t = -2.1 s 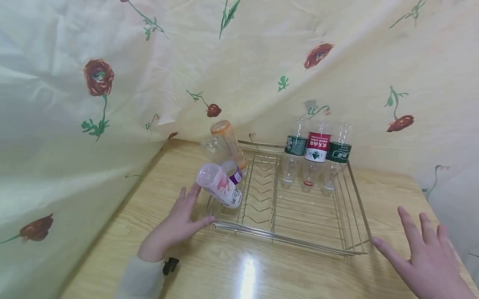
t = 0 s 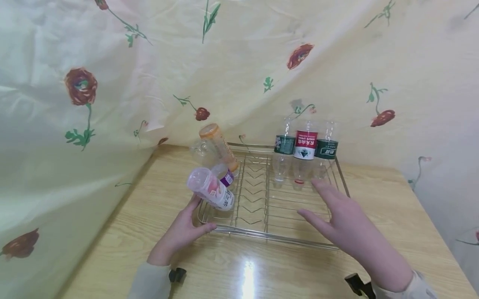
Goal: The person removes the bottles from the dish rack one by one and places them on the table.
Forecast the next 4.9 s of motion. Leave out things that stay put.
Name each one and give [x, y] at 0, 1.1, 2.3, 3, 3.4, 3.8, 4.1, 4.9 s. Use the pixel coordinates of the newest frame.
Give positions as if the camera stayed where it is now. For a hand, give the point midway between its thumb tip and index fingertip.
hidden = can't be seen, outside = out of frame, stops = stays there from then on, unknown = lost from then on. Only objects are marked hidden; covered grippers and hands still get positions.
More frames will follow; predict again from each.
right hand: [311, 196] [261, 196] [230, 202] [225, 201] [221, 197] stops

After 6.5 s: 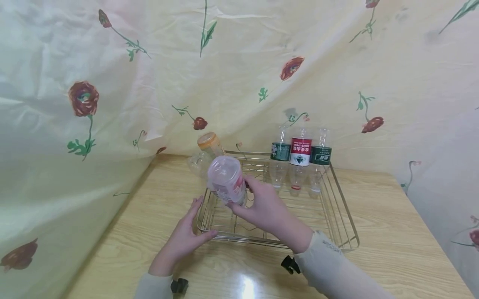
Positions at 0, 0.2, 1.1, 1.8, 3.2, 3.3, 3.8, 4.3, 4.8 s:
pink and white peach tea bottle: [230, 184] [232, 181] [263, 173] [287, 169] [296, 179] [297, 180] [296, 184] [294, 191] [292, 198]
left hand: [217, 213] [217, 213] [217, 213] [219, 214] [216, 214] [216, 214] [221, 215] [234, 215] [241, 213]
right hand: [238, 193] [241, 191] [272, 185] [296, 181] [309, 187] [308, 189] [308, 190] [306, 199] [305, 205]

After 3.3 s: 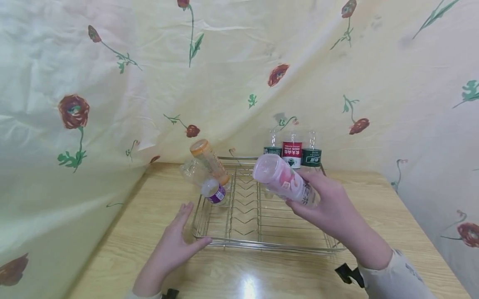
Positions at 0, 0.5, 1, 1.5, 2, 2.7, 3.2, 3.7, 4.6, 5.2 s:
pink and white peach tea bottle: [287, 181] [286, 185] [284, 193] [283, 200] [282, 207] [277, 216] [273, 219] [270, 221] [265, 223] [262, 220]
left hand: [209, 219] [214, 220] [226, 219] [233, 216] [243, 212] [256, 215] [264, 219] [265, 222] [261, 220] [252, 224]
right hand: [297, 190] [298, 191] [296, 199] [295, 206] [292, 209] [288, 220] [283, 222] [281, 223] [277, 224] [288, 212]

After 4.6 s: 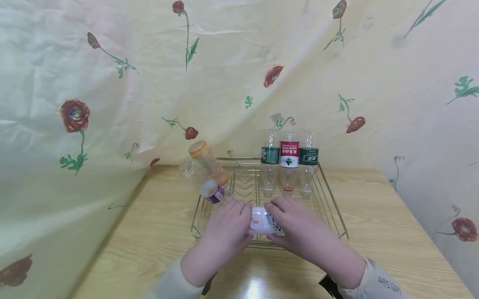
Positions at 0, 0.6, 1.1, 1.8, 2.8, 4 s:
pink and white peach tea bottle: [263, 221] [259, 218] [247, 211] [235, 201] [186, 189] [161, 185]
left hand: [258, 218] [250, 222] [239, 217] [227, 211] [190, 201] [170, 199]
right hand: [274, 221] [284, 210] [307, 199] [323, 208] [336, 218] [338, 225]

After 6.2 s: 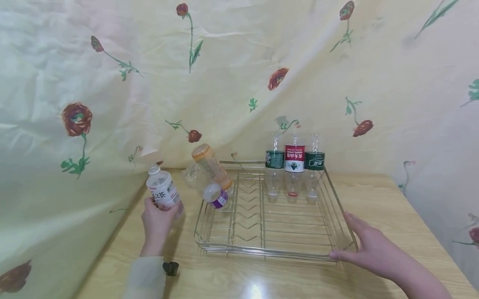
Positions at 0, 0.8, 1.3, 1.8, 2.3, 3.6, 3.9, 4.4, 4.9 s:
pink and white peach tea bottle: [164, 193] [168, 196] [169, 197] [168, 196] [169, 196] [172, 198] [176, 198] stops
left hand: [178, 201] [179, 203] [180, 206] [180, 204] [180, 206] [173, 200] [172, 197] [170, 194] [171, 190]

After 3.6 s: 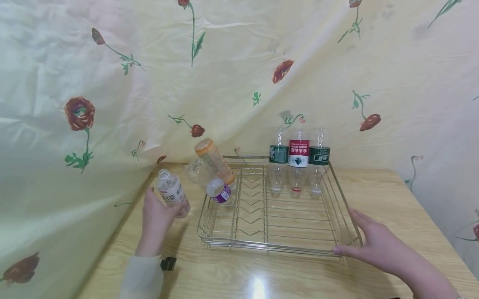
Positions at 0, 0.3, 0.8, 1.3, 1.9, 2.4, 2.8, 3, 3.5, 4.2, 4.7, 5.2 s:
left hand: [176, 195] [175, 192] [173, 189] [174, 185] [183, 183] [189, 184] [194, 184] [196, 182] [199, 182] [212, 181] [223, 184] [231, 188]

